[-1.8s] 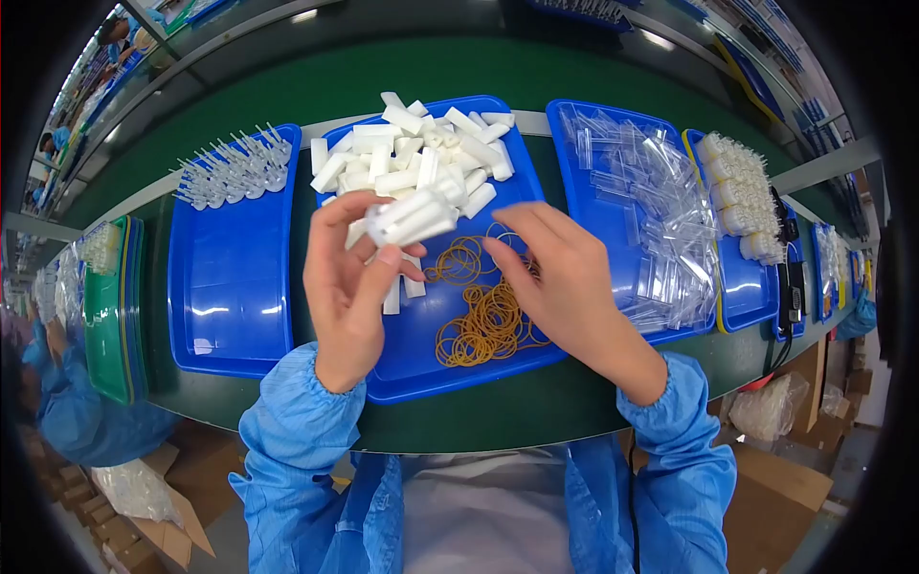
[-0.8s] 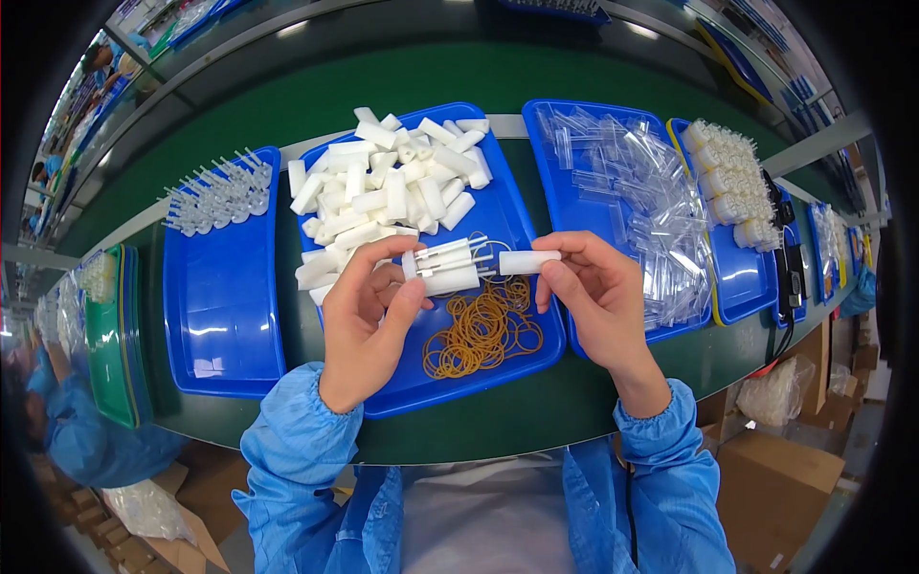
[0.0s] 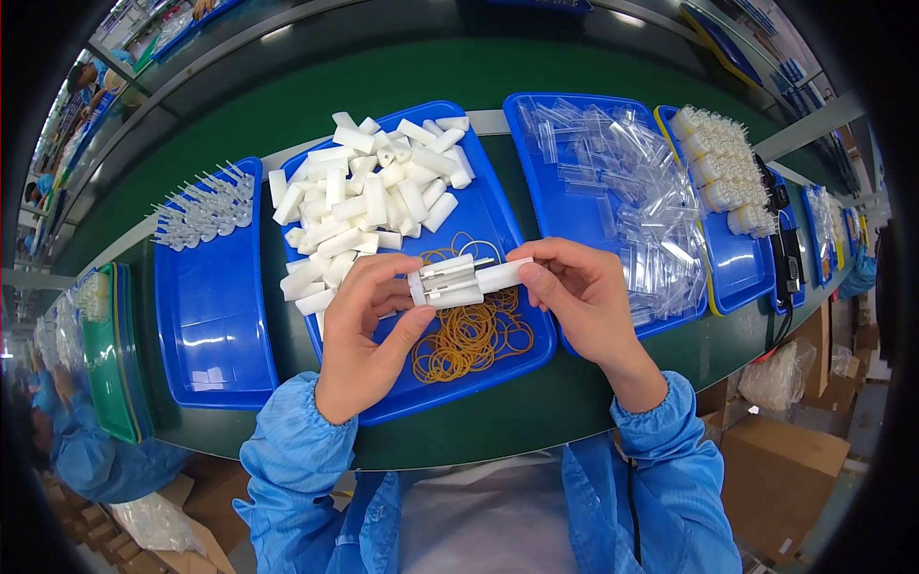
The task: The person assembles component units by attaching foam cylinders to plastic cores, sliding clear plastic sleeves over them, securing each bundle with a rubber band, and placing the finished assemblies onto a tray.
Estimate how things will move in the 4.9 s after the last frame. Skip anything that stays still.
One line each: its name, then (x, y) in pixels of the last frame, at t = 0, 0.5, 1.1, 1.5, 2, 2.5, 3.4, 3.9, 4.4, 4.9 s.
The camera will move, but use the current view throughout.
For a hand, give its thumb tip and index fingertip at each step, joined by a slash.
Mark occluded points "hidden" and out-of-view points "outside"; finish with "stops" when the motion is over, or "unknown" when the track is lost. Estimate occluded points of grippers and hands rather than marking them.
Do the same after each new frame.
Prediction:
plastic pronged core assembly with foam: (445, 283) (446, 281) (448, 281) (444, 280) (451, 284) (451, 285) (323, 231) (436, 275) stops
white foam cylinder: (503, 276) (503, 275) (502, 276) (486, 268) (482, 282) (462, 291) hidden hidden hidden hidden
white foam cylinder: hidden hidden hidden hidden hidden hidden (430, 222) (518, 265) (515, 268) (521, 262)
left hand: (433, 312)/(422, 264) (432, 311)/(421, 263) (435, 310)/(424, 263) (434, 309)/(423, 264) (444, 315)/(433, 270) (446, 317)/(435, 272) (297, 247)/(301, 214) (420, 303)/(412, 258) (426, 309)/(418, 265) (427, 308)/(419, 263)
right hand: (523, 270)/(509, 258) (523, 271)/(508, 261) (522, 271)/(504, 262) (516, 278)/(511, 256) (508, 284)/(504, 265) (504, 293)/(491, 268) (428, 233)/(430, 213) (536, 264)/(524, 244) (535, 268)/(523, 250) (540, 262)/(532, 243)

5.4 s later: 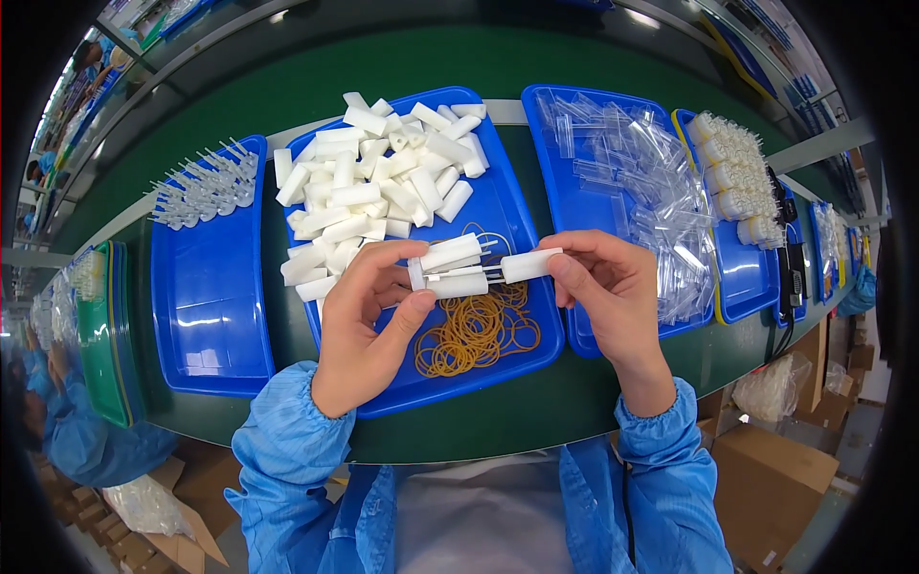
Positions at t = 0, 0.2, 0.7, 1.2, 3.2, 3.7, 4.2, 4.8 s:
plastic pronged core assembly with foam: (448, 268) (457, 277) (457, 274) (466, 278) (430, 280) (423, 281) (429, 285) (427, 290)
white foam cylinder: (530, 264) (520, 274) (517, 270) (494, 281) hidden hidden hidden hidden
clear plastic sleeve: hidden hidden hidden hidden (522, 296) (491, 285) (491, 290) (492, 294)
left hand: (433, 298)/(426, 251) (439, 305)/(436, 259) (443, 306)/(437, 259) (451, 313)/(445, 264) (418, 279)/(432, 258) (406, 278)/(428, 267) (421, 288)/(435, 270) (441, 310)/(442, 276)
right hand: (550, 263)/(540, 244) (539, 270)/(528, 251) (536, 266)/(528, 251) (530, 271)/(528, 251) (516, 295)/(515, 261) (512, 292)/(502, 268) (505, 297)/(501, 275) (503, 301)/(504, 279)

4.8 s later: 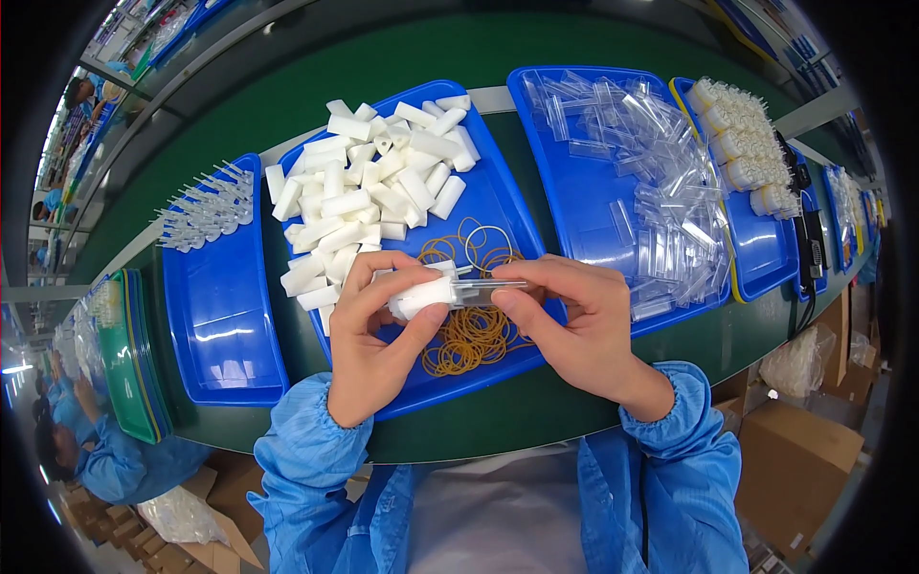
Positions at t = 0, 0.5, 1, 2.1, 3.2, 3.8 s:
plastic pronged core assembly with foam: (425, 291) (427, 294) (425, 293) (420, 294) (425, 295) (458, 314)
clear plastic sleeve: (488, 291) (489, 290) (488, 294) (483, 295) (483, 297) (467, 323)
left hand: (441, 310)/(438, 276) (445, 316)/(441, 284) (443, 318)/(439, 286) (440, 318)/(435, 288) (439, 319)/(439, 277) (423, 316)/(449, 263)
right hand: (500, 298)/(500, 275) (501, 293)/(499, 273) (500, 300)/(495, 274) (494, 304)/(491, 278) (493, 319)/(484, 276) (492, 338)/(483, 302)

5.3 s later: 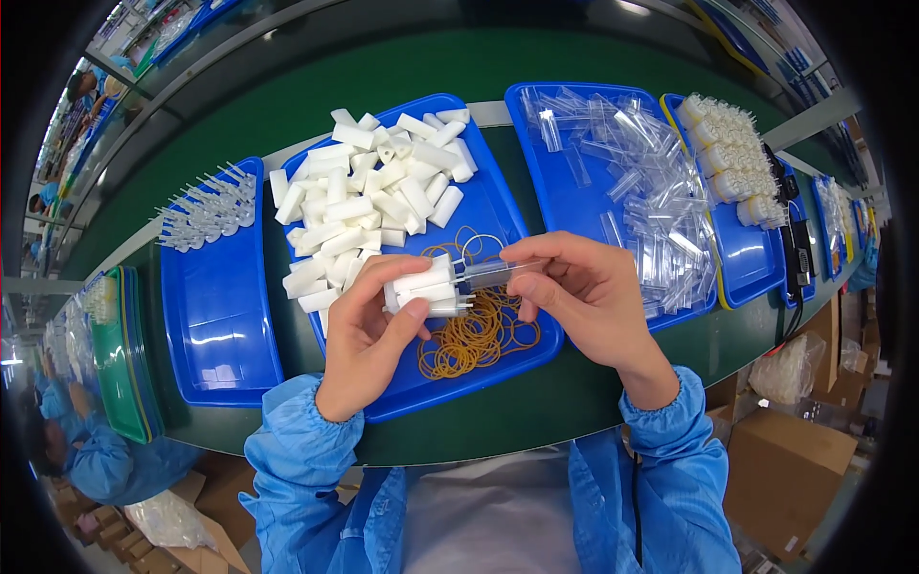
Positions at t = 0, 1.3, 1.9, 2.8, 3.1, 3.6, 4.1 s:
clear plastic sleeve: (501, 271) (487, 285) (480, 295) stops
left hand: (426, 302)/(431, 264) (423, 306)/(426, 270) (435, 316)/(432, 280) (433, 316)/(434, 289) stops
right hand: (512, 288)/(503, 261) (498, 300)/(492, 271) (494, 310)/(490, 280) (490, 317)/(483, 281) stops

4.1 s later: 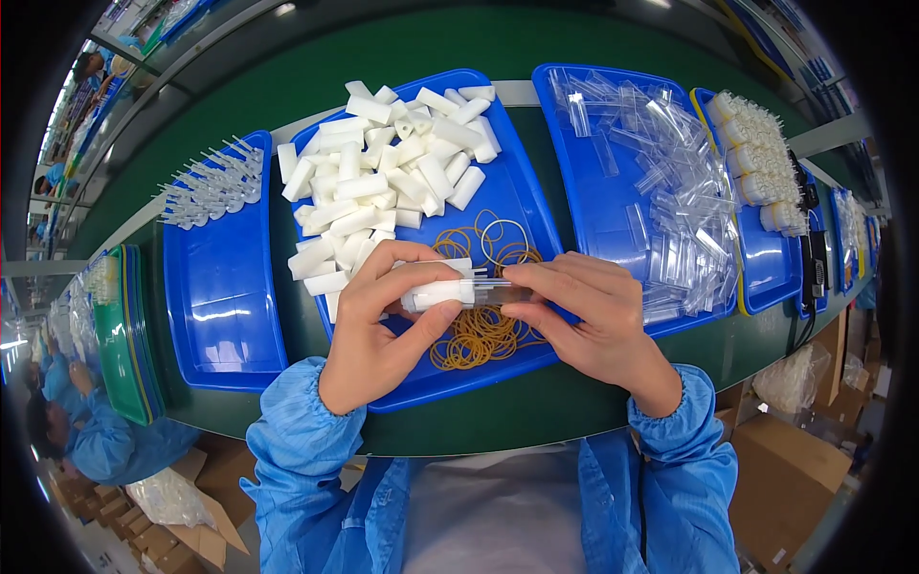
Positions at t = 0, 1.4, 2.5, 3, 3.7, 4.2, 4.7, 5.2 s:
clear plastic sleeve: hidden hidden (530, 273) (525, 283) (505, 282) (499, 291) stops
left hand: (453, 307)/(455, 278) (406, 275)/(443, 255) (438, 287)/(453, 253) (460, 315)/(462, 272) (457, 310)/(457, 266) (453, 305)/(453, 273) (455, 311)/(455, 278) (454, 315)/(457, 283)
right hand: (511, 310)/(510, 271) (534, 284)/(549, 248) (532, 293)/(521, 265) (533, 288)/(520, 257) (528, 292)/(514, 267) (518, 302)/(508, 271) (519, 299)/(507, 269) (519, 307)/(507, 281)

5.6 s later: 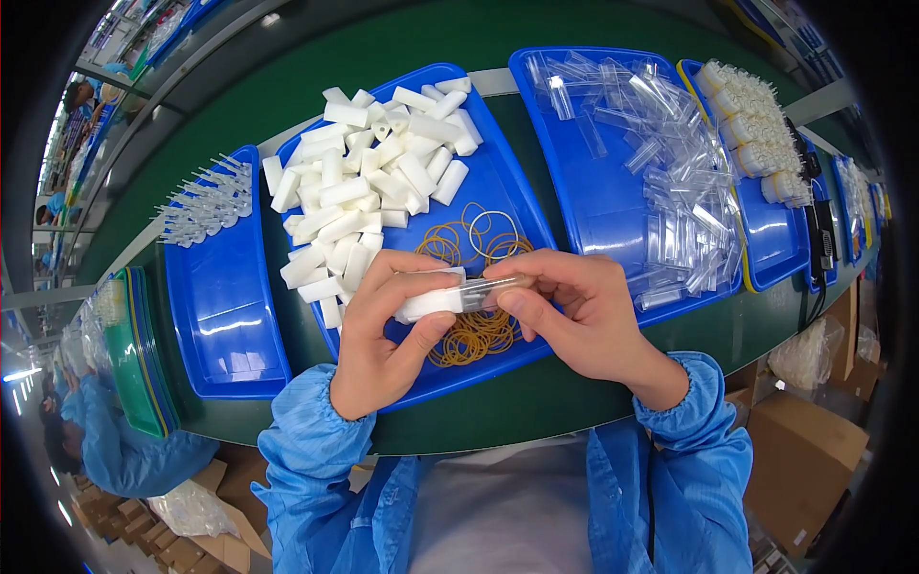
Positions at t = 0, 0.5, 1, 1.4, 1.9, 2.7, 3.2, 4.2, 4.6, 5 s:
plastic pronged core assembly with foam: (429, 297) (431, 287) (465, 294) (437, 287) (437, 281) (425, 278) (432, 295) stops
clear plastic sleeve: (492, 291) (499, 282) (475, 303) hidden hidden hidden hidden hidden hidden hidden
clear plastic sleeve: (592, 135) (592, 135) (592, 135) (592, 135) (577, 149) (504, 269) (497, 285) (488, 290) stops
left hand: (451, 317)/(450, 282) (381, 275)/(410, 225) (420, 293)/(457, 263) (395, 268)/(421, 258) (431, 287)/(443, 249) (429, 293)/(434, 255) (450, 315)/(450, 274) (448, 311)/(445, 275) (454, 317)/(449, 285) (452, 319)/(448, 285)
right hand: (502, 304)/(489, 278) (515, 305)/(511, 262) (496, 329)/(492, 284) (619, 189)/(613, 167) (593, 166)/(591, 150) (533, 263)/(519, 253) (520, 278)/(514, 264) (507, 290)/(505, 272) stops

